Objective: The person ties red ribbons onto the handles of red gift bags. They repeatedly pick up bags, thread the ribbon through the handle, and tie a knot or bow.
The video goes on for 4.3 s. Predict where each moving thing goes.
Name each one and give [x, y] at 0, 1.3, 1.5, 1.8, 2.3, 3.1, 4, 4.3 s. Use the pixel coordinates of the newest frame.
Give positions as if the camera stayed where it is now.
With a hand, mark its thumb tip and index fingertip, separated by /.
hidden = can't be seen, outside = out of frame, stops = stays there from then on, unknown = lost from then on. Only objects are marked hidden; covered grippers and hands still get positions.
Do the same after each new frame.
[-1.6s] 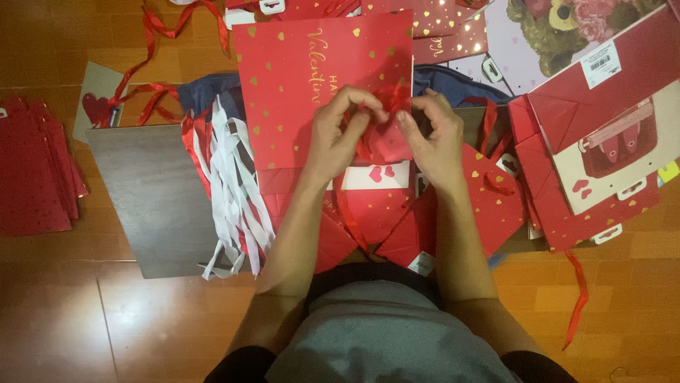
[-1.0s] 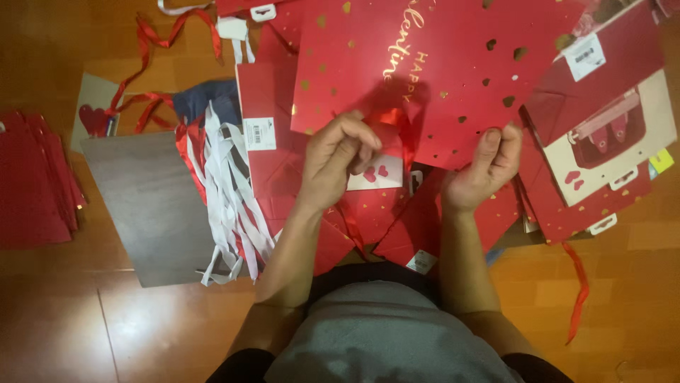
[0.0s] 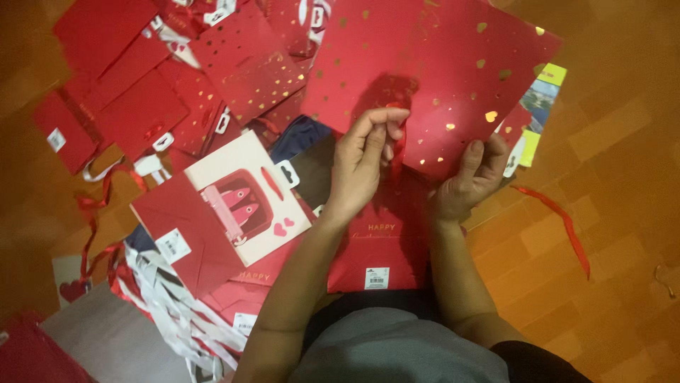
red Happy Valentine's Day gift bag with gold hearts: [430, 74] [448, 76] stops
bunch of red satin ribbons: [397, 138] [302, 138] [258, 155] [230, 172] [218, 170] [230, 152] [210, 164] [209, 169]
left hand: [380, 124]/[403, 116] [296, 156]/[303, 125] [266, 172]/[267, 145] [230, 186]/[221, 159] [222, 189]/[208, 163] [289, 169]/[225, 145] [229, 165]/[185, 150] [252, 180]/[239, 156]
right hand: [479, 144]/[481, 133] [333, 153]/[318, 122] [300, 166]/[280, 141] [254, 186]/[230, 161] [224, 308]/[198, 297] [247, 348]/[228, 336] [284, 180]/[284, 171] [286, 163]/[276, 140]

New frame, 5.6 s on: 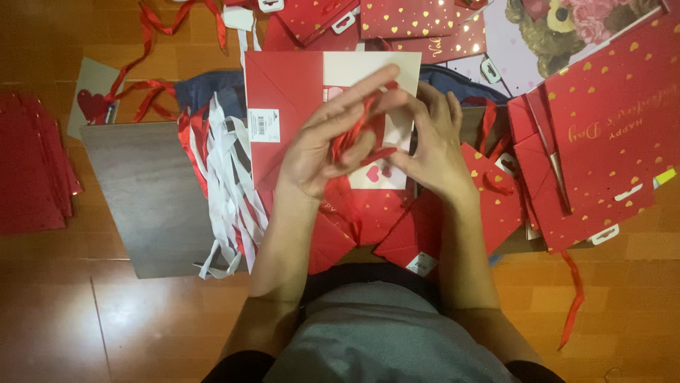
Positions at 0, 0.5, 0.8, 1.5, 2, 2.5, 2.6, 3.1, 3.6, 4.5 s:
cream and red Packed with Love gift bag: [331, 120] [330, 121] [327, 122] [325, 123] [325, 121] [328, 121] [330, 121] [311, 112] [312, 113] [317, 111]
bunch of red satin ribbons: [353, 138] [366, 85] [364, 86] [357, 93] [357, 91] [363, 100] [375, 99] [355, 87] [361, 93] [361, 94]
left hand: [356, 110]/[384, 73] [404, 111]/[396, 71] [396, 104]/[380, 100] [381, 107]/[371, 106] [383, 104]/[377, 102] [382, 105]/[361, 96] [385, 124]/[377, 105] [383, 109]/[360, 112] [382, 119]/[360, 112] [374, 125]/[352, 121]
right hand: [385, 158]/[403, 92] [407, 117]/[418, 83] [415, 107]/[406, 92] [397, 109]/[401, 97] [404, 109]/[403, 102] [421, 97]/[412, 93] [421, 98]/[412, 92] [407, 108]/[400, 100] [401, 118]/[400, 109] [411, 108]/[408, 106]

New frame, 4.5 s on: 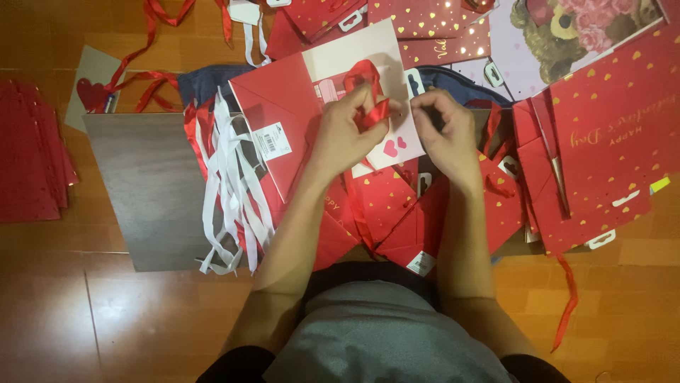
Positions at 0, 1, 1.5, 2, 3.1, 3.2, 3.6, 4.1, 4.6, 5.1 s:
cream and red Packed with Love gift bag: [326, 109] [350, 108] [330, 101] [331, 100] [313, 115] [313, 113] [316, 111] [300, 113] [304, 108] [335, 107]
bunch of red satin ribbons: [369, 94] [338, 188] [363, 100] [364, 98] [353, 129] [354, 135] [340, 128] [333, 92] [341, 88] [364, 94]
left hand: [380, 125]/[359, 120] [372, 176]/[356, 159] [418, 123]/[384, 93] [402, 120]/[385, 103] [346, 95]/[363, 81] [346, 100]/[371, 71] [342, 110]/[362, 71] [352, 98]/[355, 73] [362, 104]/[360, 88] [388, 105]/[387, 100]
right hand: [417, 109]/[415, 106] [443, 121]/[445, 112] [437, 128]/[428, 133] [408, 126]/[422, 89] [357, 168]/[377, 106] [361, 165]/[382, 101] [366, 157]/[387, 94] [380, 144]/[395, 94] [394, 142]/[406, 103] [405, 119]/[413, 100]

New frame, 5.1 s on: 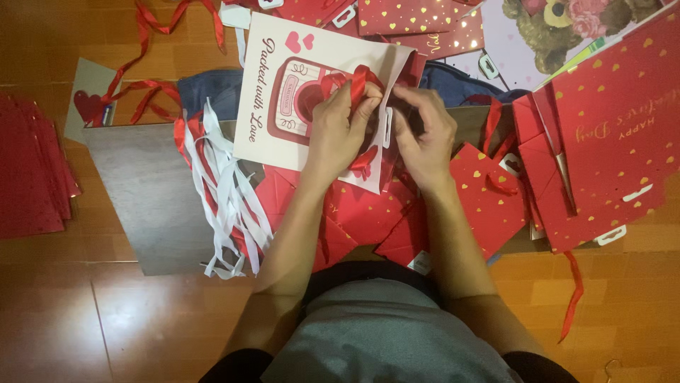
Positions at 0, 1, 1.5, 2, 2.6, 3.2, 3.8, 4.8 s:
cream and red Packed with Love gift bag: [322, 101] [326, 102] [327, 102] [314, 103] [309, 93] stops
bunch of red satin ribbons: [351, 87] [354, 88] [356, 89] [352, 104] [355, 90] [355, 93] [349, 86] [348, 94]
left hand: [375, 97]/[374, 92] [379, 101]/[381, 89] [374, 103]/[375, 96] [389, 175]/[375, 128] [373, 108]/[358, 112] [377, 114]/[370, 97] [364, 111]/[376, 90] [370, 113]/[367, 107]
right hand: [394, 111]/[401, 91] [406, 104]/[411, 102] [398, 107]/[402, 98] [431, 103]/[426, 73] [402, 106]/[402, 92] [394, 116]/[398, 110] [408, 102]/[411, 96] [384, 119]/[386, 112]

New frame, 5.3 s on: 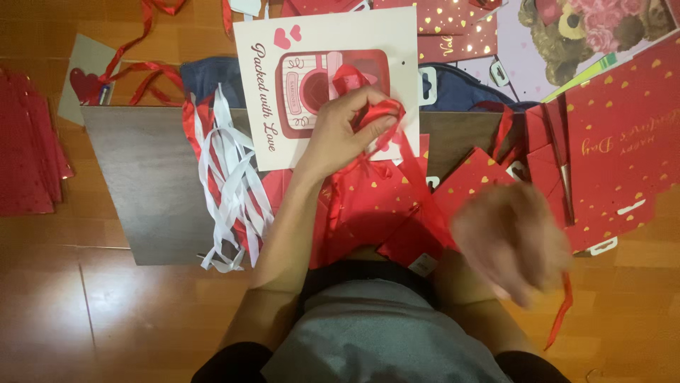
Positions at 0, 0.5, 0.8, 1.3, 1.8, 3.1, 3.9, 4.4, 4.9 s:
bunch of red satin ribbons: [372, 112] [374, 103] [371, 108] [369, 122] [379, 115] [379, 111] [378, 111] [387, 114] [408, 103]
left hand: [390, 122]/[385, 117] [376, 116]/[384, 73] [367, 109]/[373, 51] [373, 109]/[375, 52] [371, 126]/[390, 69] [386, 112]/[394, 99] [373, 97]/[383, 74] [377, 93]/[380, 75] [385, 100]/[389, 84]
right hand: [577, 278]/[565, 294] [405, 105]/[407, 105] [397, 100]/[400, 95] [379, 101]/[384, 87] [454, 134]/[446, 132] [398, 110]/[397, 100] [398, 115]/[403, 85] [395, 137]/[391, 140] [456, 120]/[461, 110]

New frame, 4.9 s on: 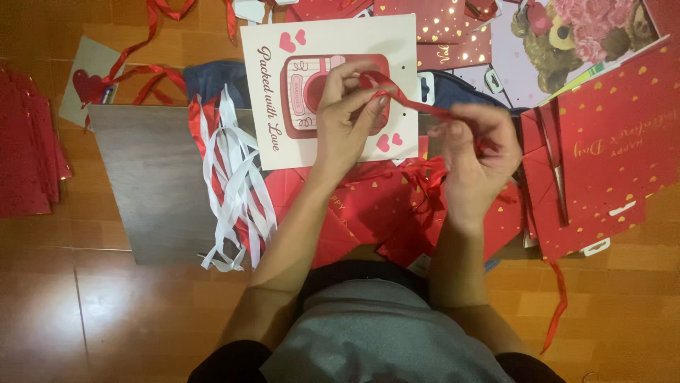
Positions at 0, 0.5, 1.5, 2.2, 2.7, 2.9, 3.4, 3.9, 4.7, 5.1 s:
cream and red Packed with Love gift bag: [331, 90] [331, 90] [337, 81] [330, 83] [315, 77] [314, 81] [325, 86] [338, 85] [588, 150] outside
bunch of red satin ribbons: [409, 104] [406, 116] [396, 111] [271, 140] [161, 172] [198, 142] [200, 195] stops
left hand: [386, 102]/[390, 87] [382, 119]/[392, 103] [399, 111]/[390, 76] [236, 137]/[231, 99] [159, 220]/[107, 166] [209, 166]/[173, 109] [325, 109]/[326, 76] [313, 171]/[319, 172] [462, 255]/[468, 172] [596, 201]/[601, 136]
right hand: [455, 121]/[460, 111] [437, 159]/[442, 136] [420, 81]/[401, 64] [360, 108]/[359, 82] [347, 110]/[353, 75] [346, 116]/[352, 80] [353, 118]/[354, 84] [471, 107]/[473, 71] [625, 229]/outside [678, 270]/outside

